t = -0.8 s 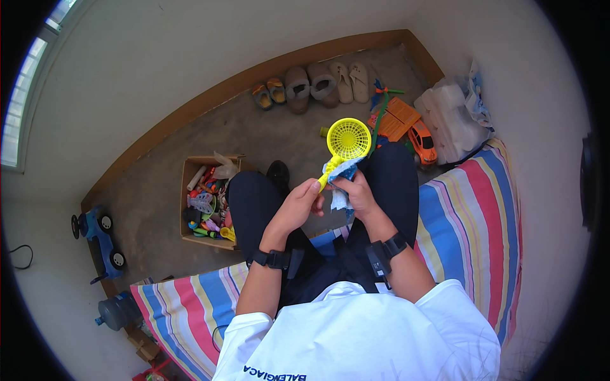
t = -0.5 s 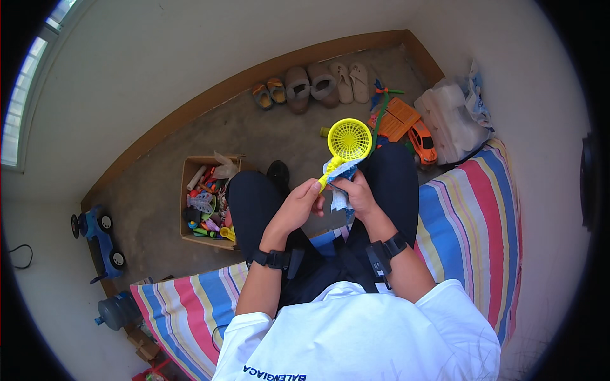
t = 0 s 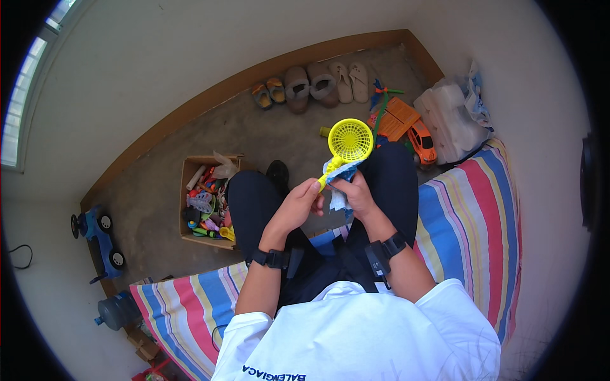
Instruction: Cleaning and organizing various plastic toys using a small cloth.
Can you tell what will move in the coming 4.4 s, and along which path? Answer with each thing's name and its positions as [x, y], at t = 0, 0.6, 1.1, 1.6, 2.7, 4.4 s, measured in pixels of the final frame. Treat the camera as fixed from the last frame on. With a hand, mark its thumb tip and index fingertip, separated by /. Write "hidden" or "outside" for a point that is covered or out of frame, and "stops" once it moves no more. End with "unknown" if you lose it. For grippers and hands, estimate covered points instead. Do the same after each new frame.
small blue and white cloth: [342, 181] [341, 178] [338, 185] [337, 182] [341, 186] [332, 188]
left hand: [318, 182]/[325, 193] [318, 182]/[326, 184] [313, 179]/[310, 166] [320, 184]/[317, 171] [326, 195]/[326, 179] [321, 193]/[320, 188]
right hand: [331, 179]/[330, 166] [332, 177]/[328, 164] [334, 177]/[329, 164] [333, 176]/[329, 164] [341, 173]/[334, 173] [328, 179]/[321, 183]

